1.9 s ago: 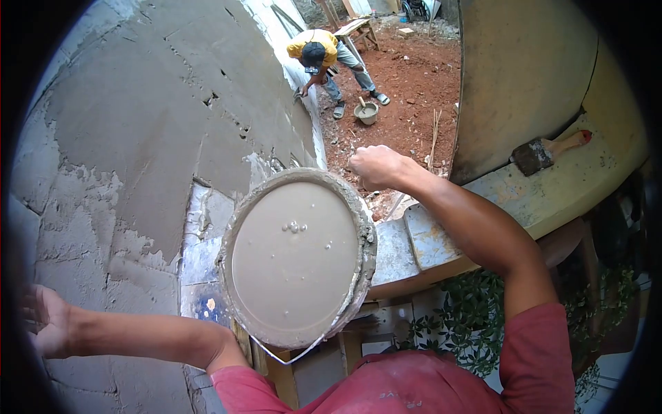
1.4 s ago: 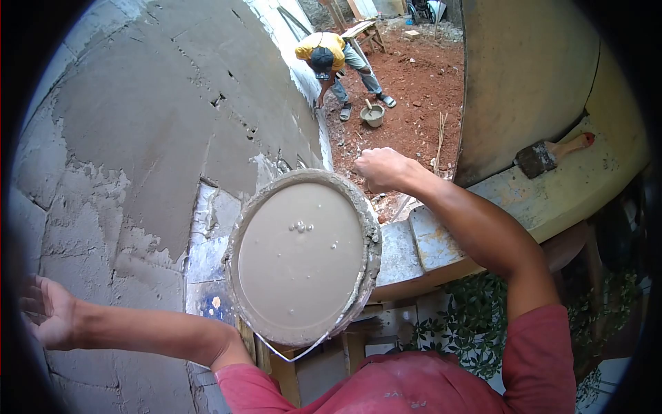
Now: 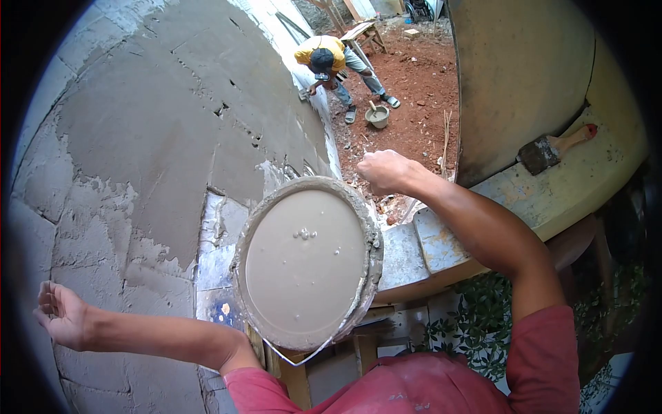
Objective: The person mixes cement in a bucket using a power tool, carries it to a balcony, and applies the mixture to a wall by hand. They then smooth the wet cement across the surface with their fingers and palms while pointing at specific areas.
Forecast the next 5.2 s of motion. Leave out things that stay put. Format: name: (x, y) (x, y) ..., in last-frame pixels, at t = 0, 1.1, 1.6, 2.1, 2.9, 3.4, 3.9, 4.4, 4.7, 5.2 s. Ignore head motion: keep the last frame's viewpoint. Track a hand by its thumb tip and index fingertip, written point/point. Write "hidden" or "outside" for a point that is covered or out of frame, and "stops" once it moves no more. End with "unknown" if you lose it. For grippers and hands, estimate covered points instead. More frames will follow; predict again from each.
left hand: (38, 307)/(44, 314) (47, 330)/(46, 322) (46, 328)/(45, 319) (46, 327)/(43, 317) (47, 331)/(40, 317) (44, 327)/(38, 317) (44, 321)/(39, 304) unknown

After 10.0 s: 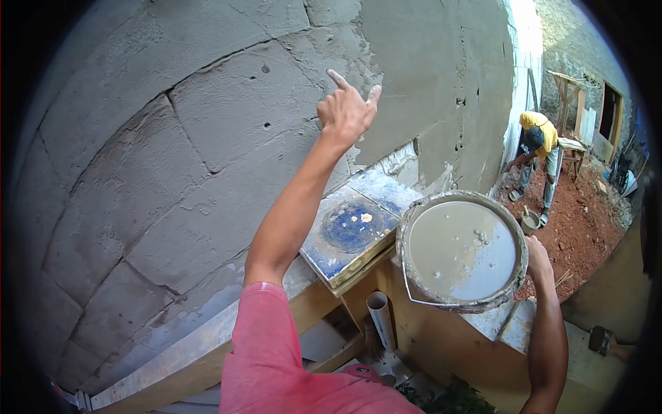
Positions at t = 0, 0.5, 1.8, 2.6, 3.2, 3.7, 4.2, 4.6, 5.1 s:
left hand: (380, 92)/(327, 77) (369, 112)/(329, 85) (416, 179)/(443, 182) (411, 172)/(432, 173) (352, 127)/(323, 87) (351, 133)/(327, 92) (349, 122)/(316, 83) (386, 182)/(401, 178) (376, 227)/(397, 221)

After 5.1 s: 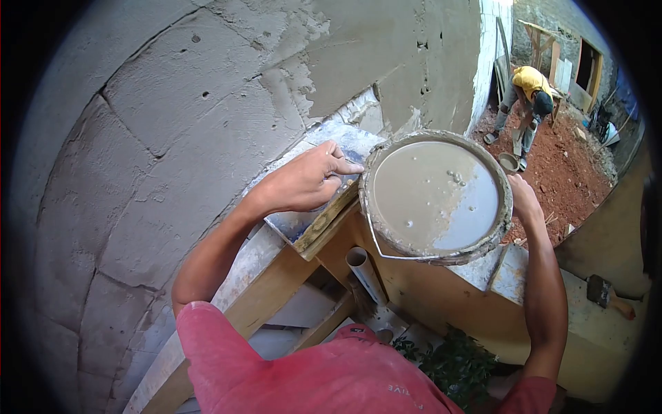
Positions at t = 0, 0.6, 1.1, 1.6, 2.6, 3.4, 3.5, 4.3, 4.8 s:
left hand: (333, 179)/(357, 170) (324, 186)/(353, 177) (297, 84)/(259, 51) (309, 82)/(272, 50) (369, 123)/(400, 122) (368, 125)/(392, 132) (359, 119)/(381, 124) (259, 146)/(273, 120) (267, 145)/(273, 124)

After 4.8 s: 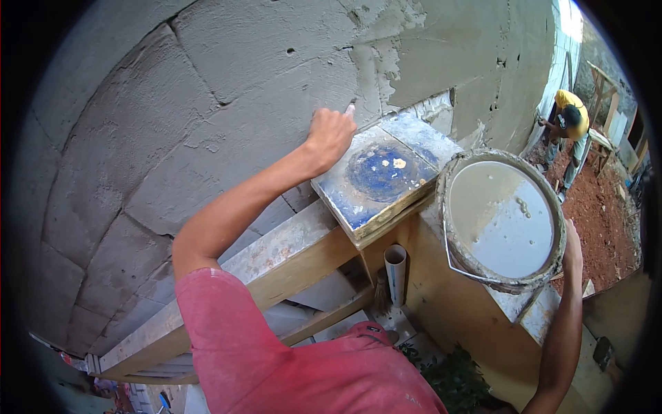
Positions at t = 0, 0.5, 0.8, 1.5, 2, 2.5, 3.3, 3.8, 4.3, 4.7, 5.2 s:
left hand: (344, 121)/(353, 101) (342, 121)/(351, 103) (403, 116)/(420, 110) (508, 141)/(527, 155) (493, 131)/(504, 143) (317, 79)/(307, 52) (311, 95)/(293, 62) (302, 88)/(281, 63) (311, 104)/(289, 74) (301, 91)/(301, 60) (289, 82)/(297, 55)
right hand: (552, 223)/(552, 217) (550, 223)/(550, 218) (547, 229)/(551, 228) (550, 228)/(551, 226) (550, 226)/(551, 222) (564, 224)/(552, 220) (568, 225)/(557, 222) (565, 224)/(556, 221) (556, 225)/(553, 218) stops

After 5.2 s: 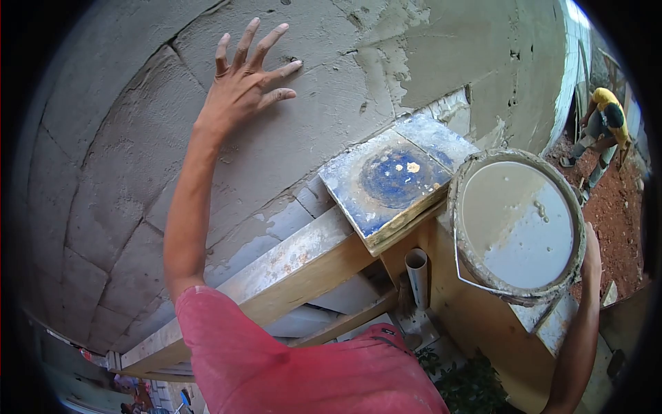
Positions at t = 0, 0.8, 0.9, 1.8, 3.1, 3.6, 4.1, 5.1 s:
left hand: (293, 92)/(299, 65) (300, 104)/(290, 68) (304, 106)/(292, 70) (304, 38)/(260, 10) (327, 62)/(308, 25) unknown

